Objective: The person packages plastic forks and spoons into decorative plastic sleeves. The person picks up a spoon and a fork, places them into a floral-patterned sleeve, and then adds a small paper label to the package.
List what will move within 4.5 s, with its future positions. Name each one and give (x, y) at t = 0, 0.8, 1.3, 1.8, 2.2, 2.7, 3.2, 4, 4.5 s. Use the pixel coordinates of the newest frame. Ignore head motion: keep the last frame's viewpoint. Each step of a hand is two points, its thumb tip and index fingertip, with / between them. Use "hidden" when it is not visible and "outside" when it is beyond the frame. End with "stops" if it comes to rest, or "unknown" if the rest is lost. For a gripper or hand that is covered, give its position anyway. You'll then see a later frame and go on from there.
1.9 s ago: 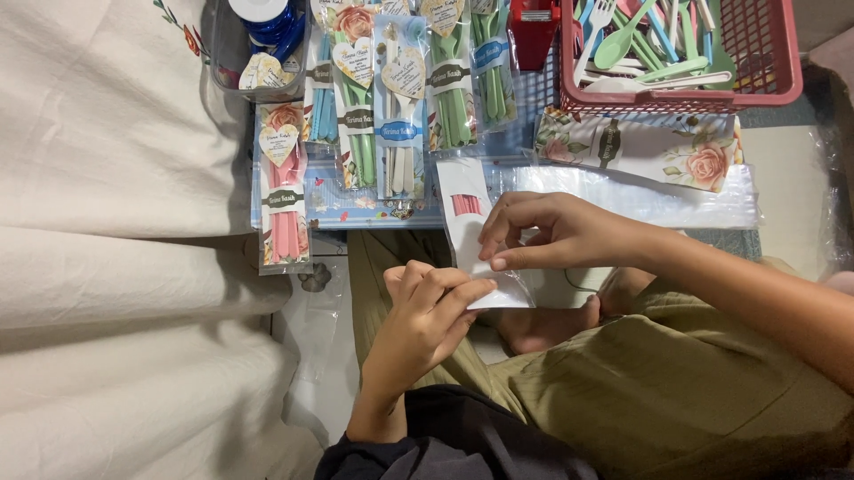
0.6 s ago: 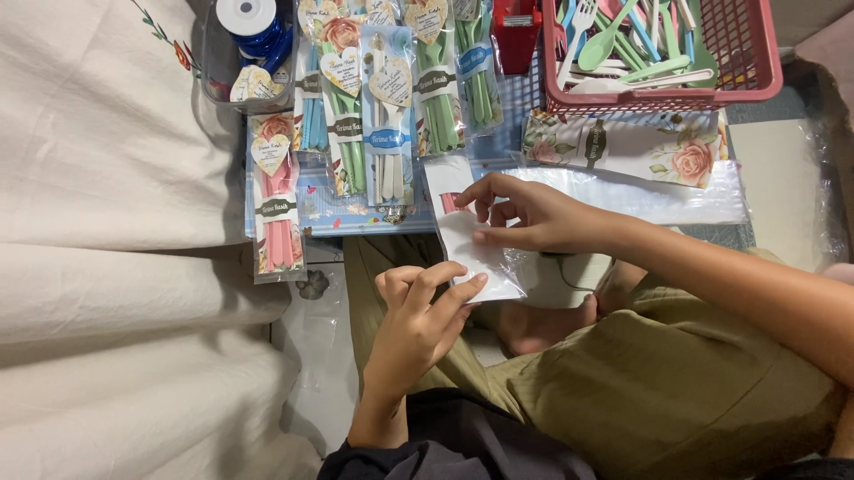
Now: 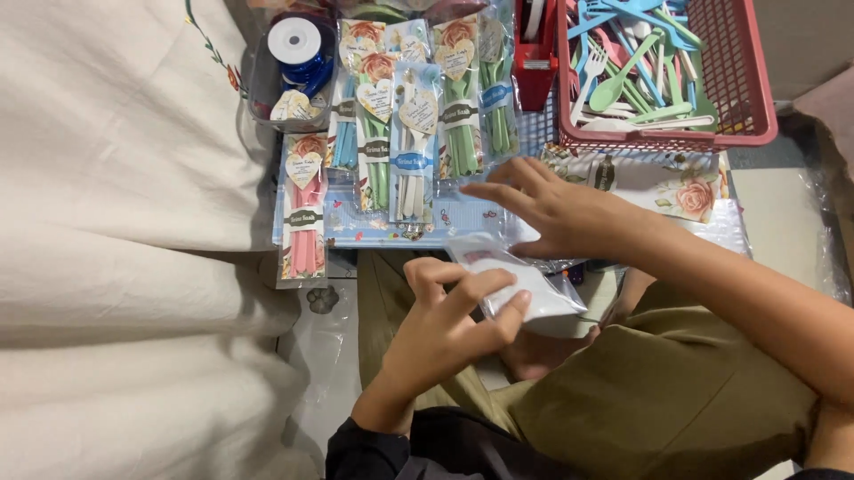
pink cutlery pack with blue label: (514, 280) (398, 124) (328, 82) (322, 90) (294, 201) (297, 200) (304, 203) (318, 208) (318, 208)
left hand: (525, 311)/(525, 308) (317, 303)/(269, 272) (324, 281)/(299, 234) (328, 285)/(299, 233) (332, 283)/(277, 235) (346, 281)/(332, 230) (357, 287)/(335, 237) (517, 297)/(528, 260) (524, 303)/(524, 259)
right hand: (513, 246)/(467, 188) (412, 158)/(422, 142) (346, 124)/(338, 70) (352, 121)/(337, 98) (336, 221)/(317, 221) (353, 216)/(343, 214) (508, 159)/(493, 155) (573, 224)/(574, 204) (546, 249)/(559, 233)

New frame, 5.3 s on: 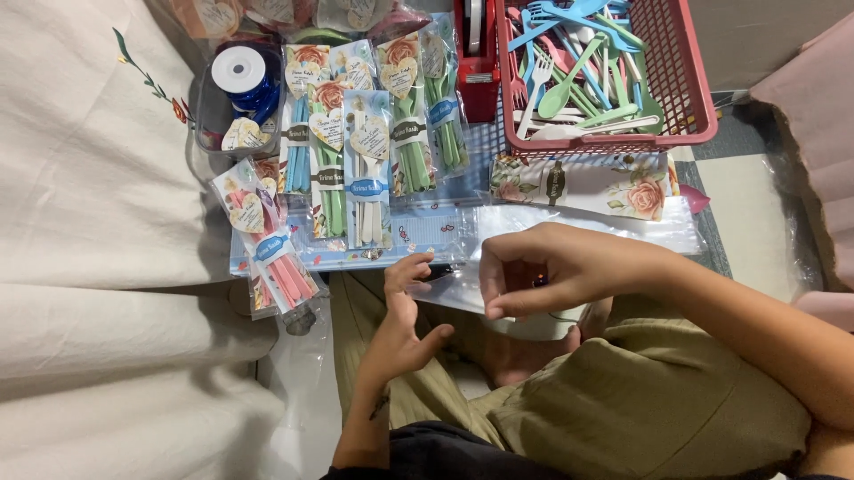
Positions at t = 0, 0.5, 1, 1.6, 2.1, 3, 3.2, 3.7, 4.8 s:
clear plastic sleeve: (474, 289) (465, 323) (471, 326) (476, 332) (479, 334) (479, 338) (479, 339) (478, 337) (444, 309)
floral backing card: (582, 185) (582, 185) (582, 185) (582, 185) (583, 183) (585, 183) (585, 183) (587, 181) (593, 223)
left hand: (458, 324)/(428, 268) (454, 317)/(466, 316) (466, 322)/(466, 331) (473, 329)/(472, 340) (475, 331)/(475, 337) (474, 332)/(474, 338) (472, 332)/(474, 338) (472, 330)/(472, 336) (447, 298)/(421, 309)
right hand: (487, 316)/(495, 302) (635, 213)/(632, 189) (619, 224)/(627, 183) (592, 214)/(575, 185) (583, 214)/(585, 170) (595, 202)/(585, 190) (599, 200)/(583, 183) (617, 192)/(585, 190) (615, 247)/(594, 193)

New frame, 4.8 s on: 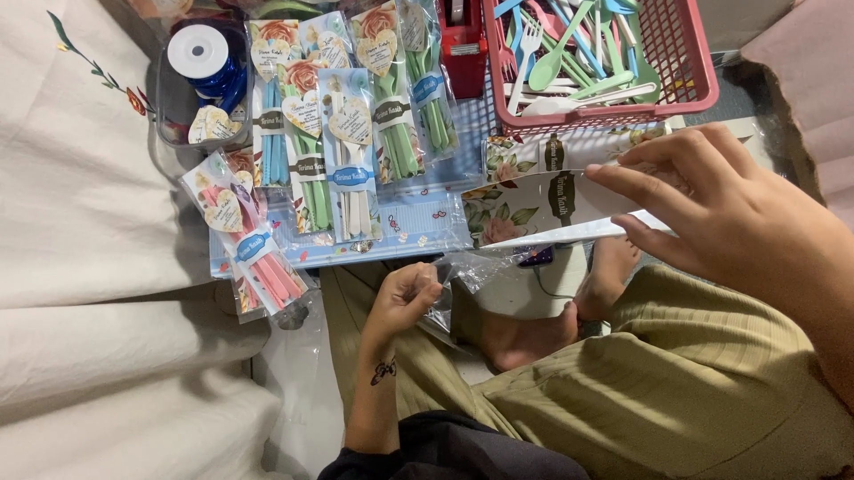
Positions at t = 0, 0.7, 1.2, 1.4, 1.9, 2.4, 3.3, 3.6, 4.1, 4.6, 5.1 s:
clear plastic sleeve: (438, 296) (442, 299) (445, 293) (439, 290) (440, 300) (418, 311) (450, 300) (452, 302) (464, 239) (455, 237) (473, 240)
floral backing card: (594, 200) (572, 215) (571, 209) (573, 208) (565, 228) (515, 259) (454, 299) (449, 305) (454, 241) (444, 237) (467, 241)
left hand: (440, 285)/(414, 298) (446, 280)/(445, 288) (456, 282)/(443, 295) (448, 282)/(434, 296) (439, 299)/(435, 311) (455, 288)/(466, 284) (465, 278)/(487, 262) (480, 269)/(502, 257) (413, 332)/(415, 287) (379, 250)/(410, 251) (412, 260)/(429, 241)
right hand: (616, 224)/(593, 166) (603, 243)/(572, 189) (612, 221)/(566, 186) (613, 212)/(565, 189) (609, 229)/(555, 215) (570, 276)/(477, 243) (545, 239)/(539, 219) (536, 253)/(508, 231) (567, 210)/(565, 204) (583, 205)/(560, 199) (536, 224)/(544, 226)

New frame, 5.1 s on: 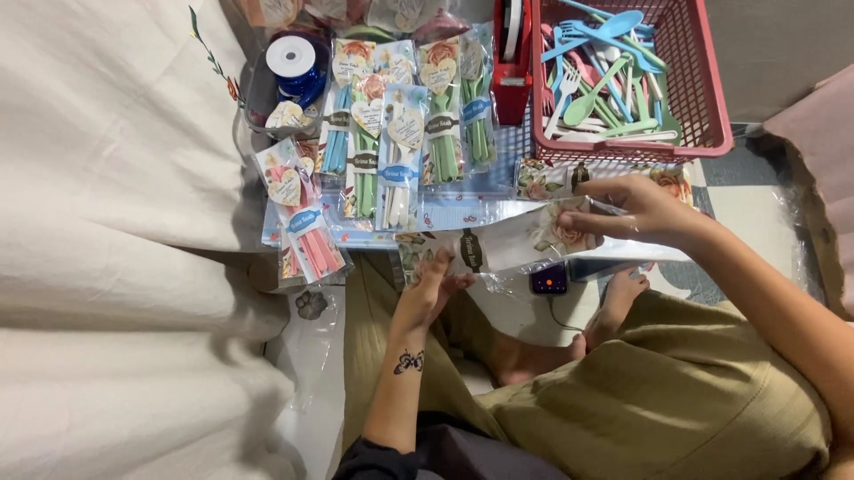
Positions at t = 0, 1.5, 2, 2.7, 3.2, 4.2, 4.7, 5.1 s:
clear plastic sleeve: (504, 241) (493, 237) (500, 235) (481, 227) (450, 225) (450, 229) (475, 237) (516, 247)
floral backing card: (499, 241) (487, 237) (496, 234) (478, 227) (449, 225) (447, 228) (474, 237) (516, 247)
blue plastic spoon: (596, 36) (596, 36) (594, 29) (720, 16) (734, 145) (666, 184) (600, 217) (564, 244)
left hand: (447, 253)/(461, 243) (441, 244)/(457, 245) (453, 237)/(471, 249) (439, 239)/(449, 259) (412, 240)/(417, 256) (409, 244)/(417, 257) (437, 247)/(446, 272) (481, 258)/(508, 304)
right hand: (565, 227)/(571, 234) (641, 33)/(629, 6) (621, 36)/(601, 28) outside (769, 161)/(761, 138) (743, 180)/(763, 217) (669, 209)/(686, 231) (608, 239)/(648, 255)

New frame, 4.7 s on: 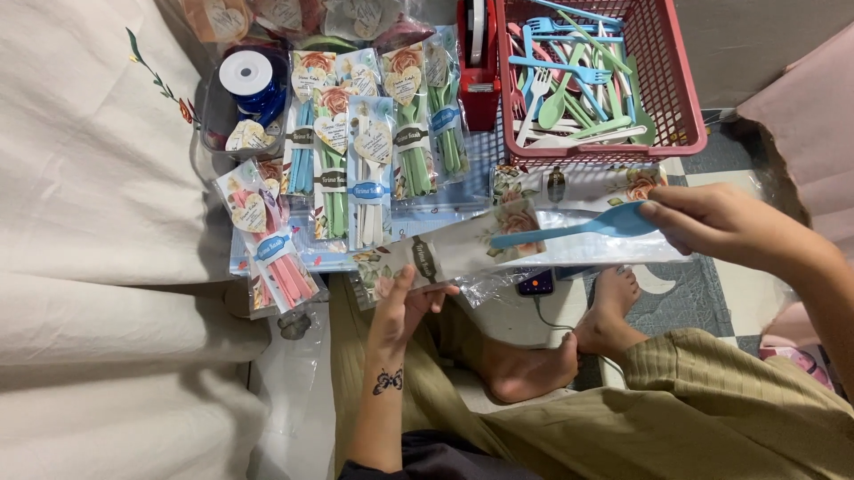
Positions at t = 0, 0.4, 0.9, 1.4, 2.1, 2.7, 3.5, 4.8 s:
clear plastic sleeve: (451, 253) (493, 263) (478, 253) (453, 246) (463, 255) (471, 253) (467, 256) (431, 244)
floral backing card: (450, 253) (493, 263) (478, 253) (448, 246) (460, 255) (465, 253) (463, 256) (429, 244)
blue plastic spoon: (576, 229) (544, 259) (524, 244) (486, 242) (461, 265) (448, 266) (445, 267) (416, 257)
blue plastic fork: (563, 68) (563, 68) (563, 68) (563, 68) (563, 68) (563, 68) (564, 66) (650, 177)
left hand: (412, 267)/(423, 293) (457, 279)/(489, 324) (445, 270)/(489, 303) (402, 265)/(428, 270) (419, 262)/(451, 278) (412, 258)/(426, 280) (409, 260)/(436, 289) (383, 257)/(414, 256)
right hand: (646, 216)/(665, 236) (587, 247)/(629, 262) (590, 220)/(580, 212) (601, 220)/(561, 225) (564, 253)/(531, 253) (563, 252)/(550, 262) (605, 86)/(588, 57) (716, 171)/(708, 166)

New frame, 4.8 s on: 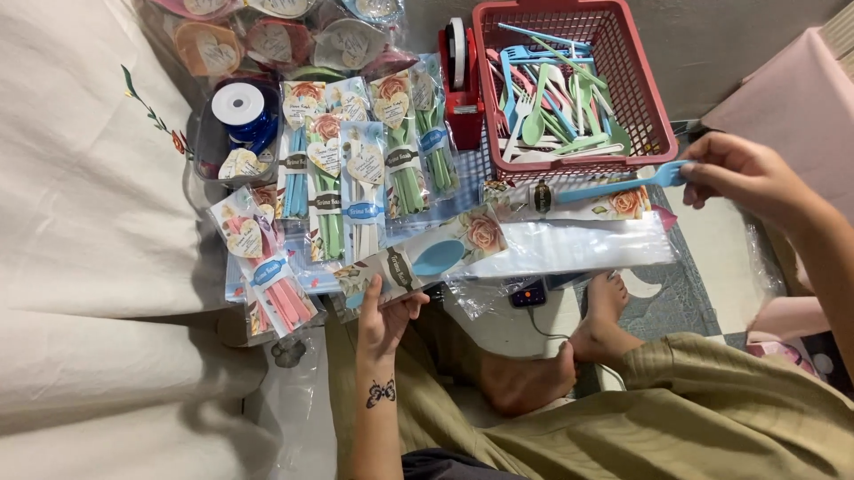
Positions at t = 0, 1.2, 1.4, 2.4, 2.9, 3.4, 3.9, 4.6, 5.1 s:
clear plastic sleeve: (424, 260) (465, 273) (469, 277) (458, 275) (460, 275) (476, 281) stops
floral backing card: (422, 260) (462, 273) (466, 277) (456, 275) (457, 275) (473, 281) (472, 279) (467, 281) (464, 282)
blue plastic spoon: (410, 273) (452, 287) (458, 291) (447, 287) (447, 287) (456, 290) (453, 287) (445, 290) (441, 288)
blue plastic fork: (627, 185) (522, 262) (521, 266) (499, 271) (477, 277) (468, 287) (462, 284) (453, 285) (447, 282)
left hand: (378, 276)/(408, 273) (423, 285)/(461, 316) (435, 291)/(455, 318) (422, 287)/(457, 299) (419, 288)/(453, 294) (429, 284)/(468, 297) (417, 281)/(460, 307) (417, 280)/(451, 290) (410, 277)/(446, 295)
right hand: (686, 176)/(679, 173) (583, 243)/(565, 234) (576, 243)/(560, 236) (564, 257)/(575, 239) (541, 261)/(545, 241) (528, 274)/(524, 253) (531, 255)/(516, 243) (556, 130)/(561, 112) (645, 70)/(646, 70)

